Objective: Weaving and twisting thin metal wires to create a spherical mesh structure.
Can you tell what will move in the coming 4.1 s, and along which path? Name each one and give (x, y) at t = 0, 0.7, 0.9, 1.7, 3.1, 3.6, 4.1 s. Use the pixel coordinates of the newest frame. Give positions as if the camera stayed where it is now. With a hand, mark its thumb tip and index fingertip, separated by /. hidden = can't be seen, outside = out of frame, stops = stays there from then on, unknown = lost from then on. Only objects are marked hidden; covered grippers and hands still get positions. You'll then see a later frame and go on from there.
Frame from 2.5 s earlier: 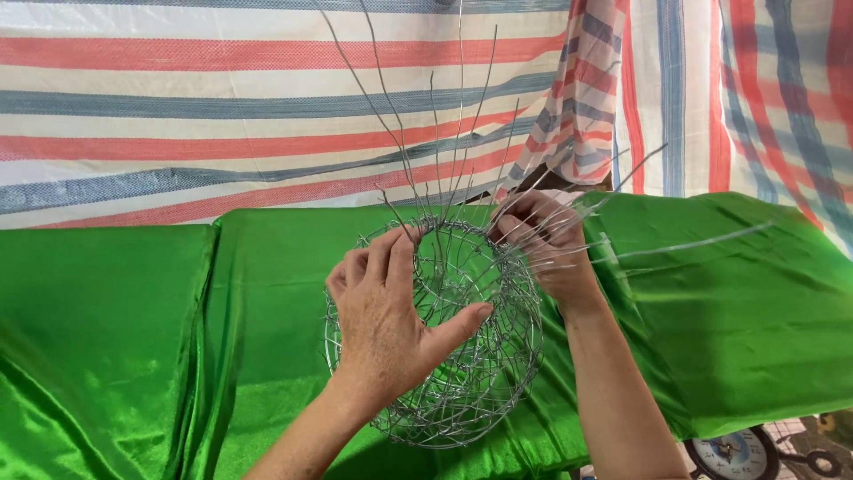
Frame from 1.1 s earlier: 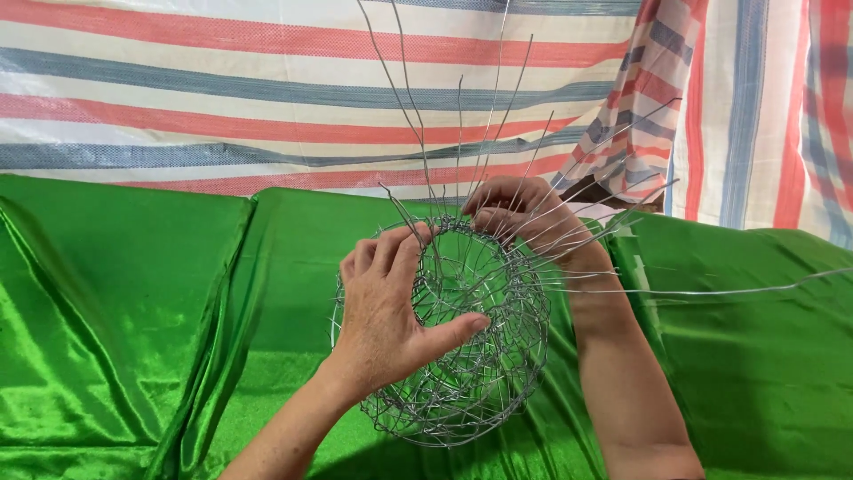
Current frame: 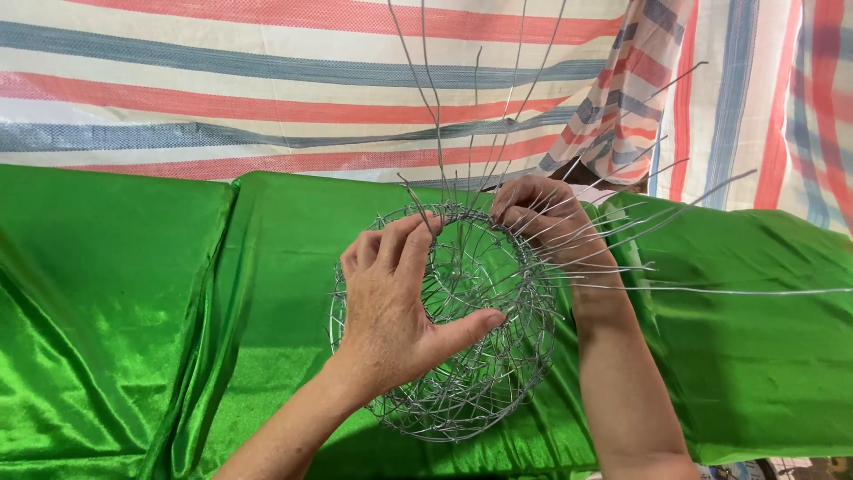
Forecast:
right hand: (503, 214)/(498, 213) (514, 223)/(510, 220) (518, 223)/(514, 221) (518, 214)/(523, 218) (519, 209)/(514, 214) (543, 225)/(533, 225) (543, 228)/(538, 221)

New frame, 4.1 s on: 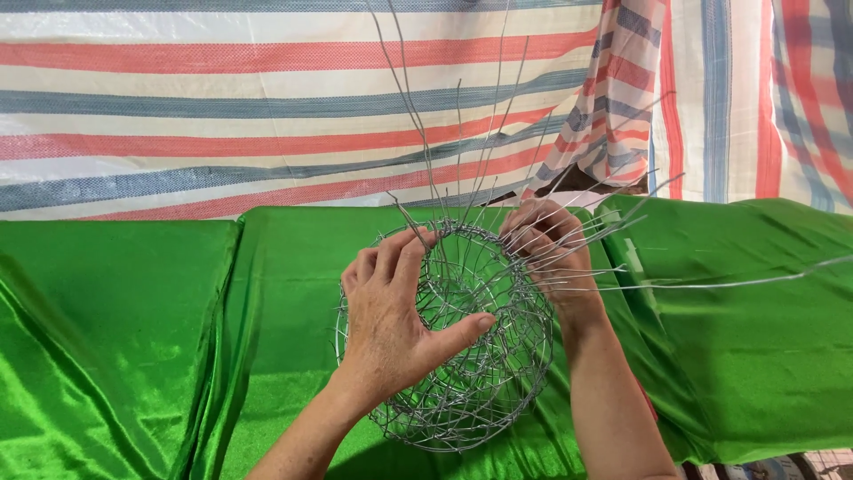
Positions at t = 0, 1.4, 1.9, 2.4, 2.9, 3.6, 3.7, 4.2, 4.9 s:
right hand: (518, 234)/(514, 228) (512, 228)/(506, 217) (504, 222)/(512, 207) (526, 220)/(524, 212) (524, 207)/(520, 213) (512, 200)/(511, 204) (512, 201)/(512, 206) (538, 217)/(540, 217) (541, 217)/(531, 212)

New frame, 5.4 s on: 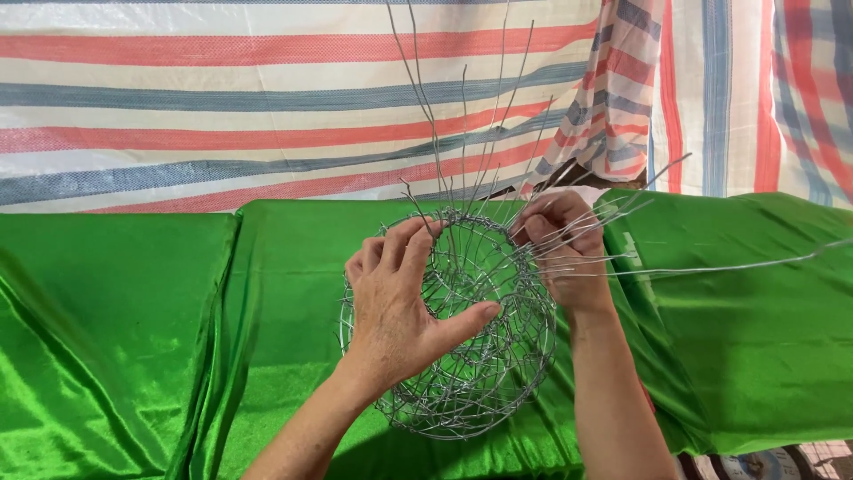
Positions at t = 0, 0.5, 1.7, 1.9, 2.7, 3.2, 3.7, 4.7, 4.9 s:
spherical silver wire mesh basket: (448, 325) (446, 323) (445, 323) (446, 322) (449, 321) (495, 321) (542, 309) (480, 311) (481, 312)
left hand: (494, 307)/(445, 235) (495, 306)/(441, 233) (493, 304)/(441, 236) (495, 307)/(441, 239) (487, 299)/(438, 221) (498, 297)/(432, 206) (545, 286)/(441, 245) (456, 257)/(384, 183) (433, 282)/(390, 245)
right hand: (527, 221)/(529, 216) (551, 230)/(548, 221) (551, 250)/(563, 227) (543, 244)/(547, 235) (518, 227)/(525, 216) (539, 238)/(536, 228) (533, 247)/(548, 227) (504, 272)/(503, 243) (533, 251)/(543, 229)

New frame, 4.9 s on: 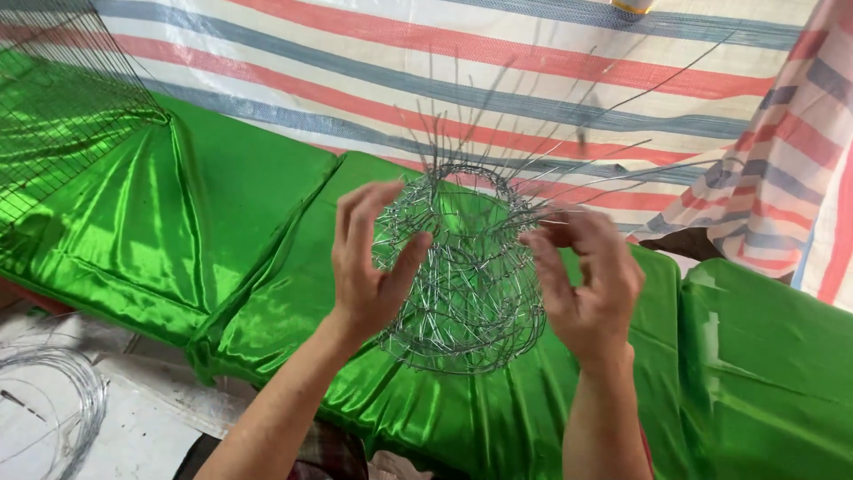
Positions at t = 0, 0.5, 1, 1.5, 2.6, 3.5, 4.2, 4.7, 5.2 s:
spherical silver wire mesh basket: (460, 272) (442, 270) (441, 265) (439, 268) (446, 274) stops
left hand: (431, 232)/(404, 183) (465, 235)/(469, 223) (454, 229)/(464, 229) (461, 229)/(464, 233) (472, 230)/(477, 225) (495, 228)/(508, 202) (479, 228)/(494, 208) (499, 226)/(513, 209) (497, 218)/(521, 202)
right hand: (531, 237)/(546, 217) (484, 237)/(577, 160) (495, 233)/(568, 165) (469, 240)/(571, 158) (487, 234)/(562, 176) (488, 230)/(566, 189) (489, 234)/(563, 189) (493, 236)/(571, 195) (492, 234)/(557, 195)

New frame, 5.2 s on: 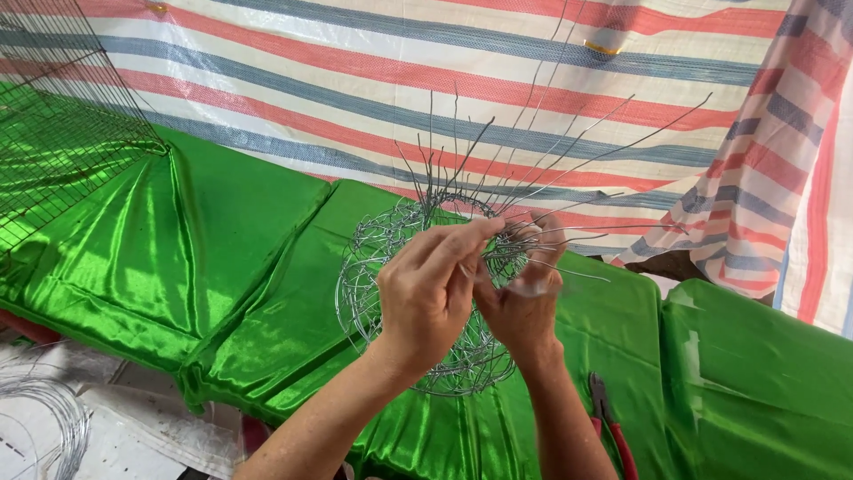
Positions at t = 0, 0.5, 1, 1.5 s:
spherical silver wire mesh basket: (436, 293) (419, 292) (398, 298) (396, 298)
left hand: (477, 239)/(497, 224) (468, 234)/(485, 225) (456, 245)/(465, 227) (463, 253)/(480, 244)
right hand: (475, 255)/(533, 218) (486, 260)/(550, 237) (488, 258)/(487, 257) (500, 261)/(495, 267)

